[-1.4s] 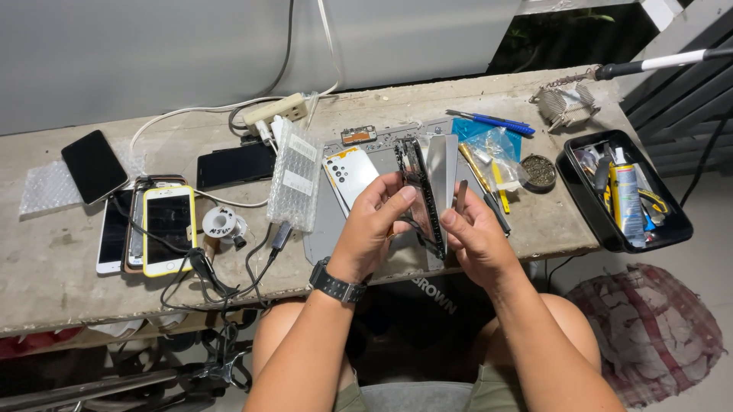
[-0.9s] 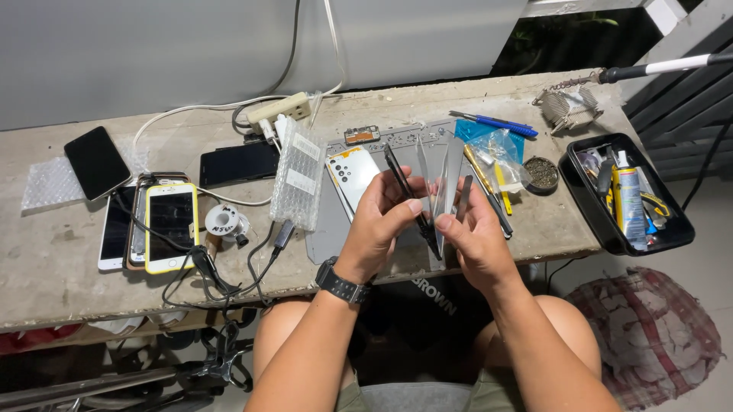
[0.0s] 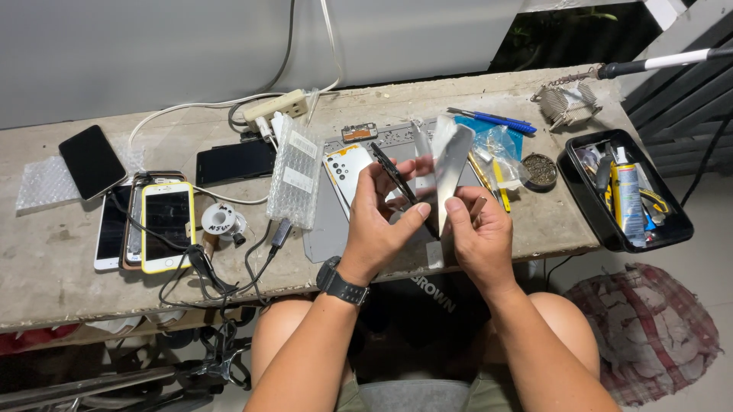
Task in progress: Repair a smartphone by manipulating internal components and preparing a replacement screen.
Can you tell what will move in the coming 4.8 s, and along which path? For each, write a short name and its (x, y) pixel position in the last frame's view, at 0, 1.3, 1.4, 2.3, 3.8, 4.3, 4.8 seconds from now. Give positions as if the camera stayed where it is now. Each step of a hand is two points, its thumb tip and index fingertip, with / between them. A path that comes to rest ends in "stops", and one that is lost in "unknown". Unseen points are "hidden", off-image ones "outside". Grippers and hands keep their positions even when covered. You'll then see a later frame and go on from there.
opened phone body with circuit board and battery: (403, 188) (423, 188) (428, 187) (397, 177) (390, 183) (390, 177) (385, 177)
cracked glass screen panel: (425, 172) (451, 166) (457, 166) hidden hidden hidden hidden
flat metal pry blade: (476, 208) hidden hidden (475, 202) (421, 252) (467, 186) (455, 195)
left hand: (432, 209)/(398, 164) (423, 193)/(403, 157) (402, 185)/(403, 162) (396, 172)/(407, 173) (383, 191)/(393, 191) (385, 178)/(392, 172) (378, 175)/(384, 173)
right hand: (457, 199)/(452, 199) (453, 203)/(453, 203) (455, 200)/(454, 200) (460, 195)/(460, 188) (428, 219)/(416, 220) (462, 197)/(464, 177) (464, 200)/(464, 195)

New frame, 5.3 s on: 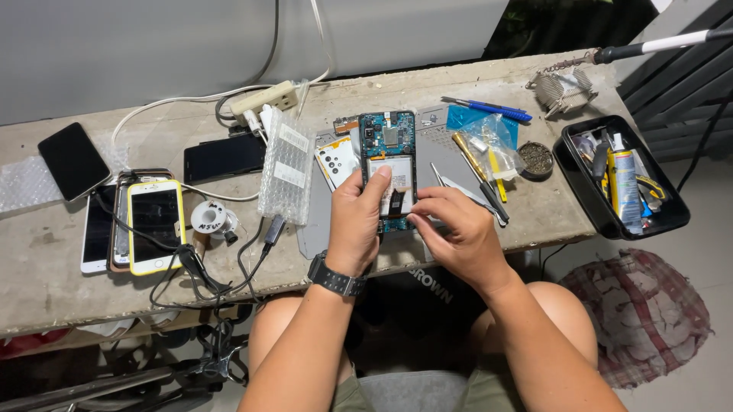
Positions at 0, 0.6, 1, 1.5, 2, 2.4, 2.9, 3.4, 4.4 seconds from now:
opened phone body with circuit board and battery: (389, 171) (392, 172) (401, 182) (363, 173) (337, 172) (354, 188) (353, 188) (341, 178) (341, 178)
cracked glass screen panel: hidden hidden (440, 147) (468, 159) (502, 144) (477, 154) (447, 162) (403, 171) (377, 162)
silver screen backing with orange flex cable: hidden (399, 245) (444, 150) (468, 159) (502, 144) (477, 154) (447, 162) (403, 171) (381, 162)
left hand: (388, 164)/(393, 170) (384, 167)/(394, 168) (393, 175)/(401, 170) (354, 175)/(367, 147) (341, 167)/(339, 161) (354, 184)/(318, 163) (353, 190)/(325, 173) (408, 184)/(410, 211) (390, 181)/(399, 201)
right hand: (414, 212)/(410, 211) (436, 194)/(429, 182) (430, 201)/(428, 189) (461, 190)/(463, 176) (502, 172)/(499, 163) (485, 177)/(479, 168) (467, 177)/(464, 164) (444, 193)/(427, 185) (407, 223)/(406, 198)

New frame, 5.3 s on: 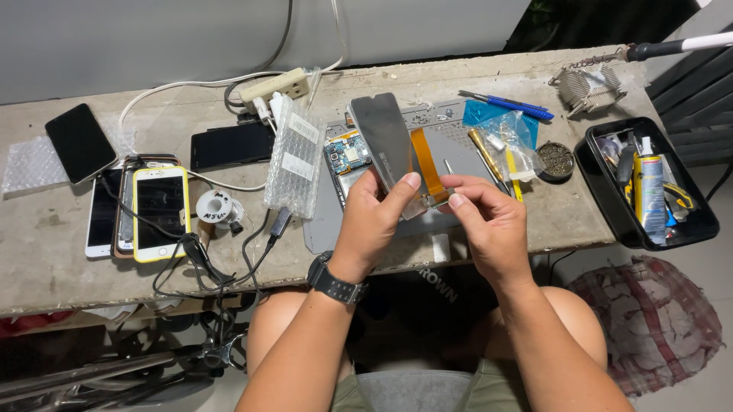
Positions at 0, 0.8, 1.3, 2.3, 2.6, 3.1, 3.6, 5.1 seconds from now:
cracked glass screen panel: (387, 151) (387, 143) (384, 155) (400, 161) (403, 156) (412, 157) (383, 186) (373, 186)
silver screen backing with orange flex cable: (389, 151) (394, 151) (387, 155) (405, 161) (411, 155) (443, 148) (497, 139) (500, 166)
left hand: (423, 167)/(417, 173) (410, 173)/(405, 157) (398, 169)/(395, 163) (433, 181)/(395, 173) (439, 193)/(402, 170) (428, 190)/(397, 165) (427, 211)/(402, 144) (407, 198)/(387, 154)
right hand: (452, 194)/(446, 195) (449, 201)/(450, 181) (455, 197)/(456, 178) (442, 205)/(433, 196) (432, 211)/(427, 201) (441, 202)/(437, 197) (470, 189)/(475, 187) (468, 184)/(485, 177)

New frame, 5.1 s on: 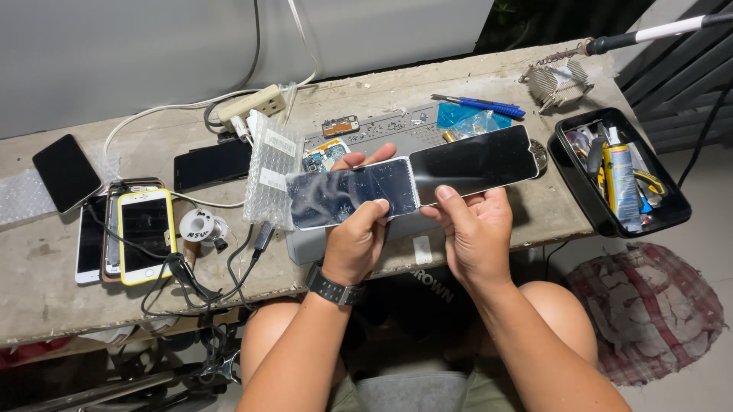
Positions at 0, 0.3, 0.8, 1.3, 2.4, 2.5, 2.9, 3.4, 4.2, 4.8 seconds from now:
cracked glass screen panel: (352, 193) (348, 192) (347, 191) (346, 192) (336, 187) (346, 184) (339, 176) (350, 183) (370, 194) (370, 189)
silver screen backing with orange flex cable: (474, 165) (474, 160) (479, 156) (485, 149) (507, 133) (490, 140) (467, 147) (483, 124) (462, 128) (380, 92)
left hand: (386, 203)/(363, 161) (381, 205)/(360, 159) (379, 204)/(359, 158) (380, 204)/(361, 157) (373, 202)/(348, 136) (374, 203)/(356, 139) (369, 194)/(366, 153) (373, 203)/(383, 158) (343, 166)/(398, 162) (342, 160)/(393, 156)
right hand: (445, 185)/(462, 177) (447, 187)/(464, 179) (450, 184)/(468, 176) (457, 183)/(477, 176) (504, 165)/(518, 142) (500, 170)/(515, 142) (484, 175)/(498, 146) (495, 171)/(513, 142) (486, 153)/(475, 130) (413, 97)/(411, 103)

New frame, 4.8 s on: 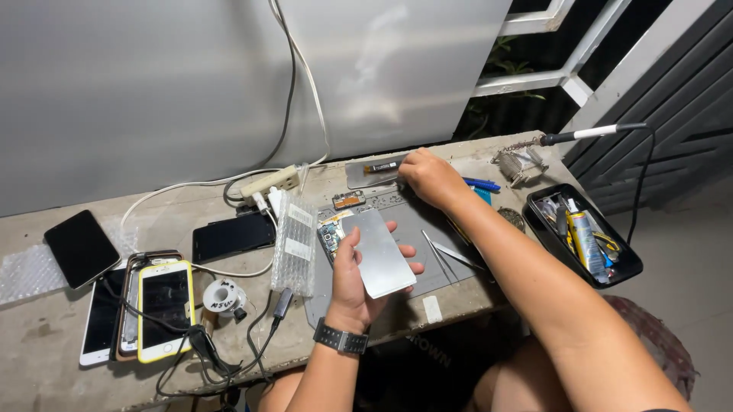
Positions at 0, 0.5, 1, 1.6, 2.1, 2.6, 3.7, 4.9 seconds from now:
cracked glass screen panel: (378, 253) (361, 246) (349, 248) (392, 248) (414, 288) (407, 302) (405, 287) (406, 294)
metal tweezers: (439, 256) (439, 256) (439, 256) (439, 256) (439, 256) (439, 256) (437, 246) (484, 245)
left hand: (355, 228)/(396, 224) (358, 225)/(389, 232) (371, 240)/(354, 222) (402, 298)/(387, 218) (384, 258)/(408, 241) (412, 259)/(427, 254) (408, 250)/(421, 240) (416, 252)/(430, 247)
right hand: (405, 175)/(404, 180) (416, 251)/(409, 248) (407, 276)/(401, 272) (443, 244)/(442, 232) (447, 249)/(440, 243) (449, 242)/(444, 235) (438, 266)/(435, 251) (455, 249)/(477, 240)

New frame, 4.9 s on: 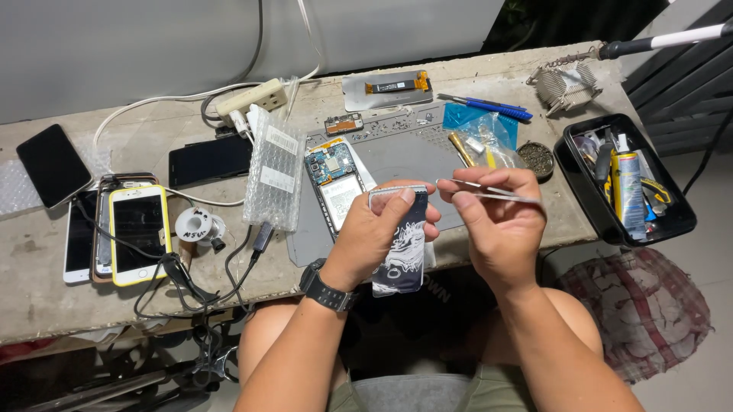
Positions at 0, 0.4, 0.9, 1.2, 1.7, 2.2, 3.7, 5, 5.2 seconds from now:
metal tweezers: (495, 192) (486, 211) (487, 213) (484, 214) (480, 216) (498, 206) (497, 213) stops
right hand: (461, 193)/(490, 183) (444, 206)/(472, 201) (443, 205)/(468, 201) (442, 204)/(467, 199) (435, 204)/(459, 201) (452, 196)/(474, 189) (447, 203)/(458, 195) stops

